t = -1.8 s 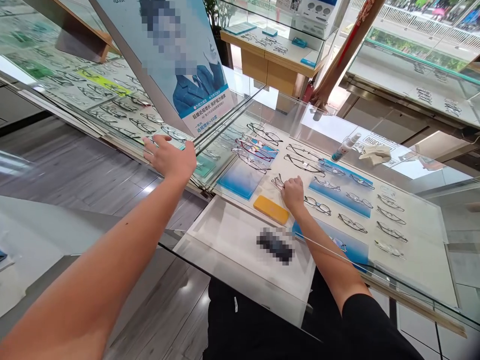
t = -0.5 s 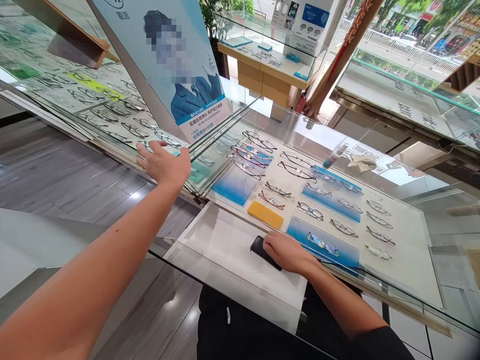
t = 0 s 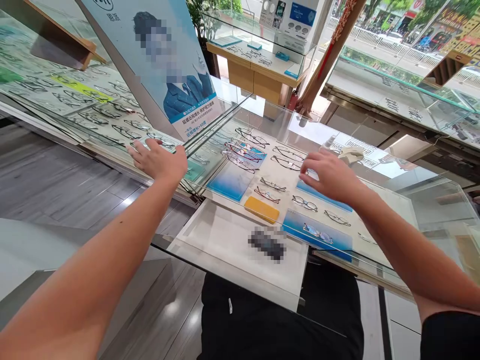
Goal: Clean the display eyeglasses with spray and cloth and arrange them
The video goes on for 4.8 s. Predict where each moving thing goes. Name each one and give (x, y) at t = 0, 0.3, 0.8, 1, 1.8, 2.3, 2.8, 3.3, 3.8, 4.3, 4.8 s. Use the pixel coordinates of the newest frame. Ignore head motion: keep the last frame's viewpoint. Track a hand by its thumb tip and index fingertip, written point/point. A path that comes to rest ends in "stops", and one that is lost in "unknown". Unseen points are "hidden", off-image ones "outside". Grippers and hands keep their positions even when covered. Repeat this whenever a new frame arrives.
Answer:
bunch of thin metal-rimmed eyeglasses: (289, 159) (286, 157) (291, 169) (294, 210) (269, 190) (284, 166) (277, 169) (279, 167) stops
right hand: (300, 177)/(302, 180) (290, 163)/(292, 164) (296, 172)/(299, 176) (298, 212)/(303, 220) (270, 196)/(269, 198) (286, 163)/(285, 166) (279, 169)/(279, 171) (284, 165)/(282, 165) (263, 167)/(264, 171) (201, 237)/(224, 243) (240, 161)/(245, 160)

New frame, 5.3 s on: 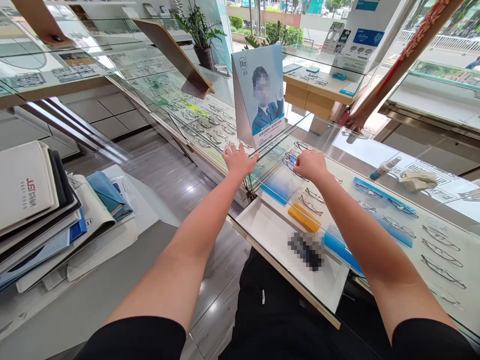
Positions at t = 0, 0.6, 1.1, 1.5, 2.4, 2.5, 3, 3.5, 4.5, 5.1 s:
bunch of red and purple eyeglasses: (292, 161) (274, 179) (274, 201) (273, 185) (275, 185) (276, 184) (279, 186) stops
bunch of black-rimmed eyeglasses: (303, 147) (303, 147) (303, 147) (303, 147) (303, 147) (303, 147) (303, 147) (303, 147) (301, 152) (282, 237)
right hand: (296, 167)/(299, 170) (283, 188)/(283, 190) (281, 205)/(280, 208) (278, 187)/(278, 189) (277, 183)/(281, 186) (277, 183)/(281, 186) (272, 212)/(274, 213) (307, 162)/(314, 168) (306, 158)/(307, 159) (292, 247)/(293, 250)

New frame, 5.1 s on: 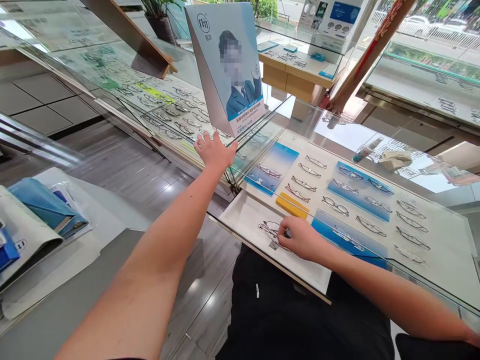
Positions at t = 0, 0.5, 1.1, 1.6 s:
bunch of black-rimmed eyeglasses: (271, 231) (280, 162) (273, 158) (275, 158)
right hand: (282, 239)/(283, 242) (283, 167)/(282, 170) (275, 160)/(273, 163) (280, 157)/(277, 159)

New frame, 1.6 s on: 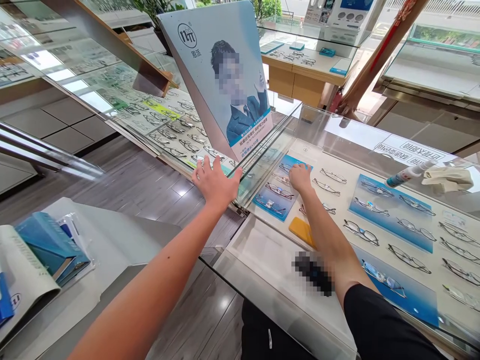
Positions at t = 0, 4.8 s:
left hand: (239, 167)/(219, 157) (214, 202)/(205, 215)
right hand: (292, 174)/(289, 175) (379, 288)/(381, 253)

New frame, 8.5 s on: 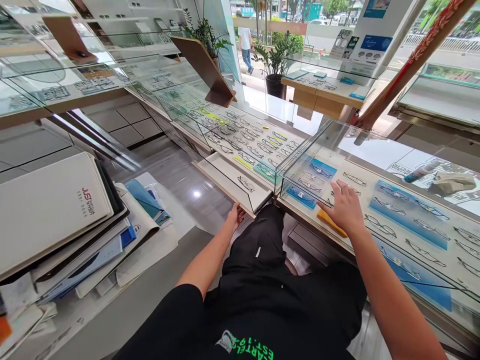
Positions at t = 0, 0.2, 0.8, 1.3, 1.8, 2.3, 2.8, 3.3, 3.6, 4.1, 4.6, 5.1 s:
bunch of dark eyeglasses with tags: (265, 171) (265, 171) (265, 171) (265, 171) (265, 171) (265, 171) (273, 169) (269, 167) (253, 178) (285, 186) (337, 184) (326, 193)
glass display case door: (236, 160) (236, 160) (211, 189) (191, 206) (188, 193) stops
left hand: (242, 200)/(243, 206) (232, 211)/(229, 211) (239, 211)/(230, 215) (216, 216)/(203, 218) (262, 177)/(267, 172) (269, 169)/(269, 171) (270, 170)/(271, 170) (266, 170)/(265, 170) (246, 179)/(246, 179) (273, 185)/(268, 183) (326, 182)/(324, 180) (322, 185)/(323, 182)
right hand: (320, 199)/(332, 183) (320, 200)/(330, 183) (321, 200)/(331, 183) (321, 200)/(331, 183) (320, 200)/(329, 183) (320, 199)/(328, 183) (319, 200)/(328, 182) (319, 199)/(327, 183) (319, 199)/(328, 182) (358, 197)/(364, 189) (369, 207)/(376, 204) (369, 209)/(377, 205)

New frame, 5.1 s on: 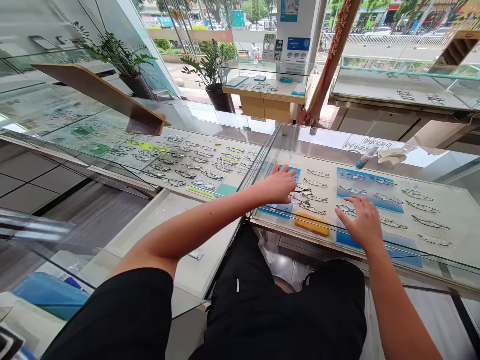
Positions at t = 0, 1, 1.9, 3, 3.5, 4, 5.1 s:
bunch of dark thin-framed eyeglasses: hidden (247, 169) (234, 176) (304, 163) (300, 172) stops
left hand: (288, 200)/(288, 196) (246, 176)/(248, 176) (231, 180)/(232, 183) (293, 168)/(292, 166) (295, 176)/(294, 174) (220, 252)/(207, 243) (252, 160)/(254, 162)

